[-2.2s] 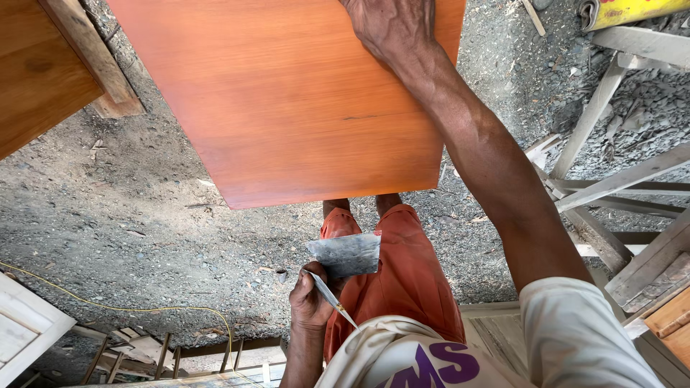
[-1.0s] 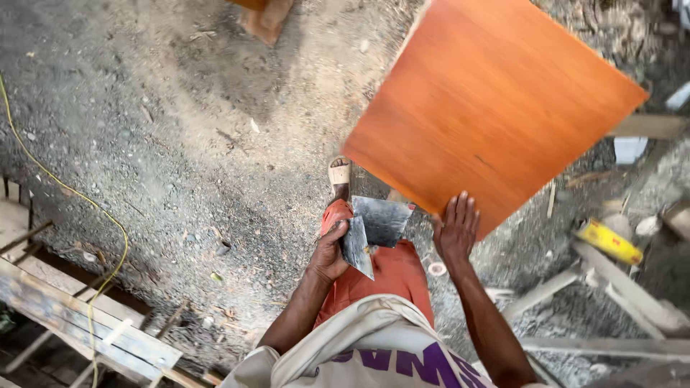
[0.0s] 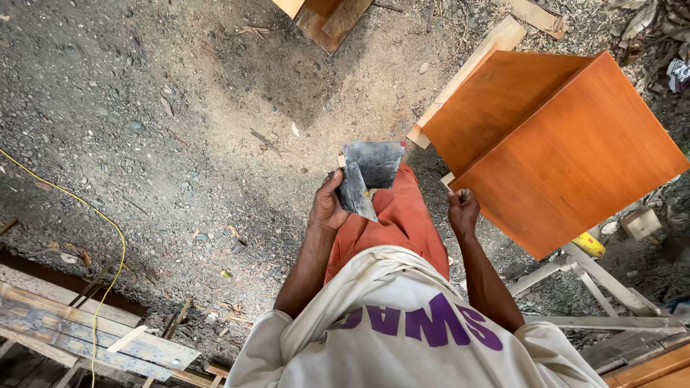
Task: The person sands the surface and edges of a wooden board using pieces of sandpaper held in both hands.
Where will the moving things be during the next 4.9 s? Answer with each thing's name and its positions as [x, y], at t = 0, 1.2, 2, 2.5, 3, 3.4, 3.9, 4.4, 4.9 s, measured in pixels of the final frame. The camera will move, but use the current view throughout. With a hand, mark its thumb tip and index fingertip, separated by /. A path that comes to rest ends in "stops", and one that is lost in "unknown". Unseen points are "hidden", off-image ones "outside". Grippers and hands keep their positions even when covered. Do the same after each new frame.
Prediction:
metal scraper with red corner: [374, 163] [191, 55] outside outside outside outside outside outside outside
dark metal scraper with putty dab: [356, 191] [171, 97] outside outside outside outside outside outside outside
left hand: [338, 171]/[350, 167] [135, 73]/[166, 64] outside outside outside outside outside outside outside
right hand: [451, 190]/[454, 199] [351, 74]/[361, 82] [320, 201]/[323, 210] [390, 173]/[389, 176] [472, 116]/[469, 124] [506, 75]/[495, 81] [536, 15]/[525, 23] [605, 1]/[589, 2] [675, 12]/[669, 3]

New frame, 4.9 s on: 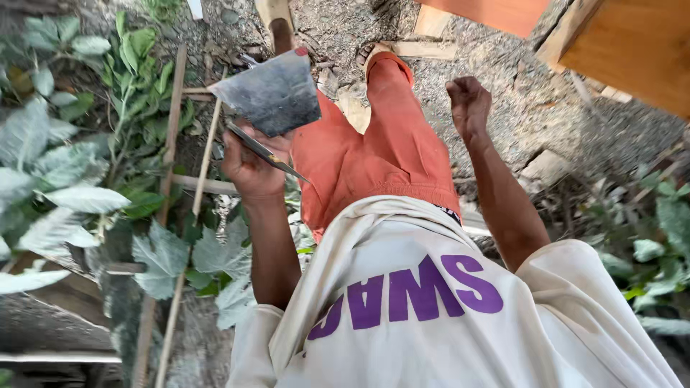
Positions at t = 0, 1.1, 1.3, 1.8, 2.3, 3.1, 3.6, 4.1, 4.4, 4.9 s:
metal scraper with red corner: [270, 94] outside outside outside outside outside outside outside outside [335, 6]
dark metal scraper with putty dab: [264, 152] outside outside outside outside [221, 8] [224, 4] [228, 3] outside outside
left hand: [227, 141]/[246, 134] outside outside outside outside outside outside outside outside outside
right hand: [451, 84]/[457, 87] [332, 8]/outside [332, 15]/outside outside outside [306, 8]/outside [333, 7]/outside outside outside [344, 10]/[357, 4]

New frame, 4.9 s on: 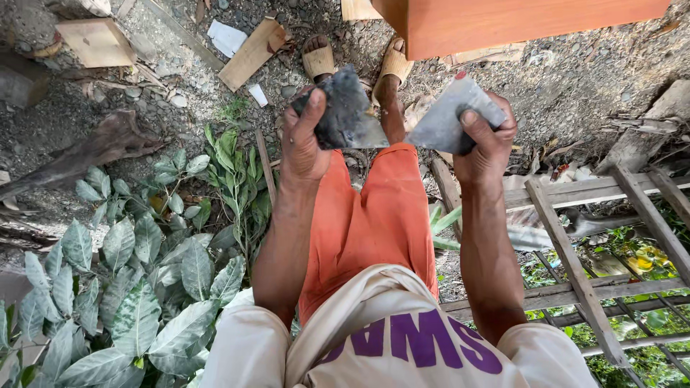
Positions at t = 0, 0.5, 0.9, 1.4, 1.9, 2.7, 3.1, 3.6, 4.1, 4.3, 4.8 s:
metal scraper with red corner: [453, 116] [424, 139] [427, 148] [429, 149] [431, 148] [446, 168] [473, 161] [483, 147] [485, 151] [486, 145] [478, 144]
dark metal scraper with putty dab: [345, 111] [359, 130] [378, 134] [386, 131] [392, 132] [385, 130] [397, 139] [399, 133] [414, 137] [418, 136] [420, 137]
left hand: [315, 98]/[326, 87] [345, 122]/[352, 109] [366, 123]/[354, 89] [374, 123]/[380, 117] [383, 125]/[385, 123] [376, 123]/[352, 86] [391, 129]/[395, 122] [396, 127]/[397, 118] [413, 129]/[414, 115] [416, 128]/[417, 115] [418, 126]/[418, 114]
right hand: [468, 121]/[475, 105] [426, 156]/[433, 154] [425, 155]/[431, 147] [436, 160]/[434, 144] [436, 163]/[432, 149] [445, 175]/[450, 155] [475, 173]/[487, 152] [469, 175]/[456, 165] [472, 181]/[460, 171] [473, 177]/[460, 169] [473, 168]/[461, 160]

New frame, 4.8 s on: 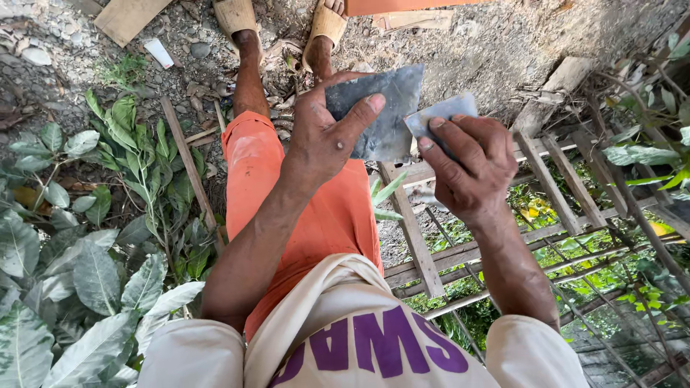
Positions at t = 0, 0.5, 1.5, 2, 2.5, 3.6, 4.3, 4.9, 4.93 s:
metal scraper with red corner: [440, 120] [440, 125] [437, 119] [465, 115] [439, 136] [477, 106] [481, 104] [451, 108] [450, 111]
dark metal scraper with putty dab: [377, 111] [375, 114] [380, 105] [382, 108] [378, 109] [393, 97] [391, 102] [386, 87] [381, 85]
left hand: [376, 99]/[373, 83] [365, 100]/[371, 87] [380, 92]/[381, 79] [388, 100]/[382, 88] [374, 96]/[371, 80] [395, 87]/[388, 71] [397, 89]/[392, 74] [385, 82]/[381, 68] [380, 81]/[377, 69]
right hand: [433, 147]/[423, 138] [431, 151]/[424, 146] [435, 149]/[427, 142] [464, 147]/[449, 139] [447, 166]/[420, 153] [464, 140]/[450, 134] [463, 133]/[446, 128] [453, 144]/[429, 132] [454, 149]/[430, 137]

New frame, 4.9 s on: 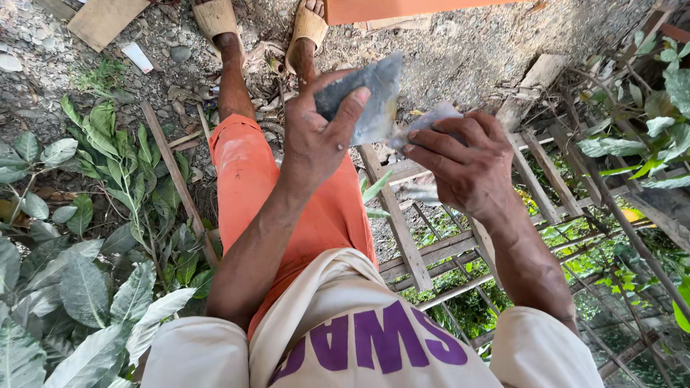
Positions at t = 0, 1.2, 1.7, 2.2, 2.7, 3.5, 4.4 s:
metal scraper with red corner: [427, 125] [407, 153] [389, 103] [398, 100] [397, 86] [414, 82] [402, 84]
dark metal scraper with putty dab: [362, 100] [286, 86] [305, 83] [313, 81] [321, 77] [317, 63] [321, 70]
left hand: [361, 97]/[358, 85] [280, 84]/[268, 55] [308, 84]/[296, 59] [318, 82]/[301, 51] [323, 76]/[312, 50] [319, 65]/[307, 43] [321, 70]/[310, 45]
right hand: [431, 161]/[409, 149] [415, 154]/[419, 140] [379, 132]/[371, 124] [386, 132]/[372, 125] [386, 120]/[378, 112] [403, 110]/[394, 105] [395, 113]/[383, 108]

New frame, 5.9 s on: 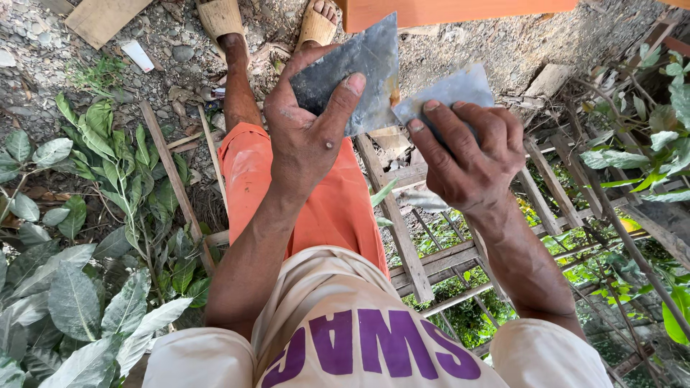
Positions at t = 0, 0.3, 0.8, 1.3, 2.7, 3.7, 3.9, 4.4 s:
metal scraper with red corner: [446, 99] [442, 100] [437, 93] [434, 126] hidden [404, 17] [406, 21] [424, 24]
dark metal scraper with putty dab: [350, 78] [348, 78] [345, 68] [325, 62] [250, 93] stops
left hand: [356, 82]/[345, 55] [354, 80]/[345, 54] [348, 75]/[337, 51] [327, 65]/[313, 44] [242, 90]/[228, 76] stops
right hand: [427, 126]/[415, 122] [425, 127]/[411, 122] [424, 124]/[407, 118] [435, 134]/[427, 116] [397, 43]/[377, 22] [399, 48]/[383, 28] [400, 55]/[385, 38] [416, 51]/[403, 35]

